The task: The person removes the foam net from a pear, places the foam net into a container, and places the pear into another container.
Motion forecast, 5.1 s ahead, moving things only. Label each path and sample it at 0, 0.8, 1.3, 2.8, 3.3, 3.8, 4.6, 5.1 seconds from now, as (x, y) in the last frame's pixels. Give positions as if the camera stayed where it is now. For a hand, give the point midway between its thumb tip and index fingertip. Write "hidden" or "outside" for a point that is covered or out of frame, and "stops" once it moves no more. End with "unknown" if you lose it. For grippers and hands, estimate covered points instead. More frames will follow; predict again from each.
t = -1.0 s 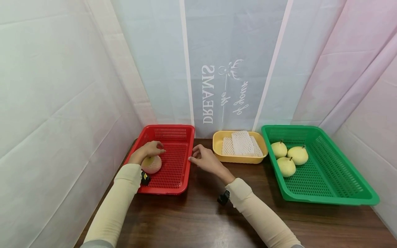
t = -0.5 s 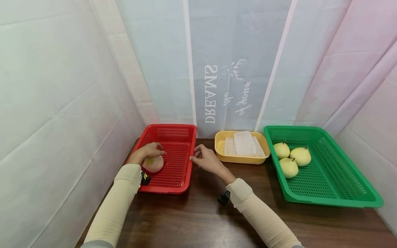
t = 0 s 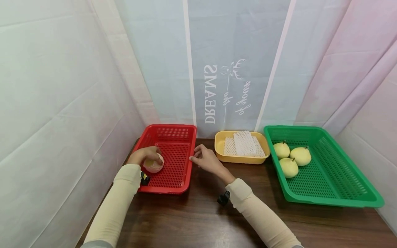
yellow pear: (153, 163) (155, 162) (156, 161) (158, 158) (160, 157) (163, 156) (166, 156) (170, 154)
white foam net: (154, 165) (156, 163) (157, 163) (159, 160) (161, 159) (163, 158) (167, 158) (170, 157)
left hand: (163, 160) (164, 157) (163, 156) (166, 153) (169, 153) (172, 152) (176, 152) (179, 151)

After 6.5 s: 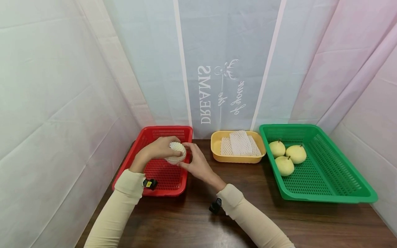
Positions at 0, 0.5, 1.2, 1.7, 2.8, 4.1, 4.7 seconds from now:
yellow pear: (176, 152) (178, 152) (180, 151) (183, 149) (192, 147) (201, 147) (203, 147)
white foam net: (176, 156) (177, 155) (179, 154) (183, 152) (192, 150) (201, 150) (203, 151)
left hand: (184, 151) (184, 149) (184, 146) (185, 143) (196, 146) (204, 149) (206, 150)
right hand: (182, 154) (184, 153) (186, 152) (190, 151) (199, 150) (209, 150) (212, 151)

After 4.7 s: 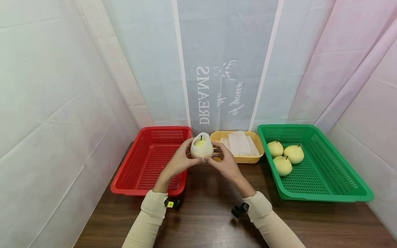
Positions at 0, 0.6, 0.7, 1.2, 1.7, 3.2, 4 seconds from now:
yellow pear: (202, 147) (205, 148) (206, 149) (211, 150) (215, 152) (221, 159) (222, 164)
white foam net: (202, 151) (205, 152) (206, 153) (211, 154) (215, 156) (221, 162) (222, 167)
left hand: (205, 150) (208, 151) (208, 151) (214, 152) (217, 154) (224, 161) (225, 165)
right hand: (210, 151) (213, 152) (214, 152) (220, 154) (225, 156) (231, 162) (231, 167)

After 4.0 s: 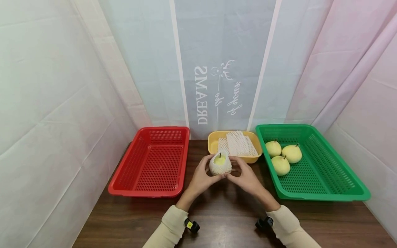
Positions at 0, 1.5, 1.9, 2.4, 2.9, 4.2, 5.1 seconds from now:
yellow pear: (220, 164) (219, 174) (218, 175) (219, 175) stops
white foam net: (220, 167) (219, 177) (218, 178) (219, 179) (219, 179) (218, 180) (215, 180)
left hand: (223, 165) (223, 176) stops
right hand: (229, 167) (226, 177) (226, 177) (226, 178) (227, 177) (220, 168) (219, 177)

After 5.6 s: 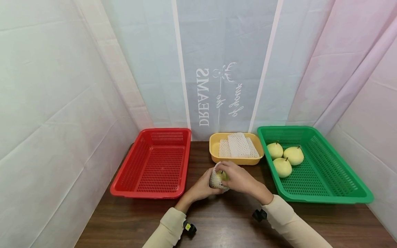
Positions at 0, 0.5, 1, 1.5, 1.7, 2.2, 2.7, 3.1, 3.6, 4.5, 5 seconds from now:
yellow pear: (220, 179) (220, 180) (220, 181) (219, 181) (219, 181) (219, 181) (220, 179) (221, 178) (221, 175) (224, 172) (224, 170)
right hand: (221, 179) (224, 181) (224, 180) (223, 180) (224, 181) (224, 181) (223, 179) (223, 178) (223, 176) (226, 172) (226, 170)

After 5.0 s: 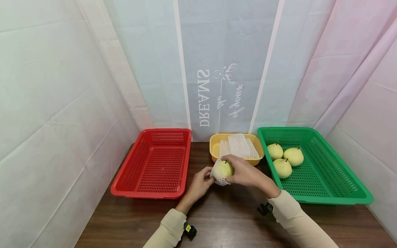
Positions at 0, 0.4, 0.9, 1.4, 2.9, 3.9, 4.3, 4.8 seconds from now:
yellow pear: (225, 170) (225, 169) (226, 167) (227, 165) (231, 160) (235, 157) (237, 155) (238, 154)
white foam net: (219, 174) (220, 173) (219, 173) (218, 172) (219, 172) (216, 168) (213, 164) (211, 162)
left hand: (220, 176) (220, 176) (219, 178) (220, 177) (219, 177) (213, 172) (210, 169) (208, 168)
right hand: (226, 170) (227, 169) (226, 168) (227, 166) (231, 160) (236, 157) (238, 156) (240, 154)

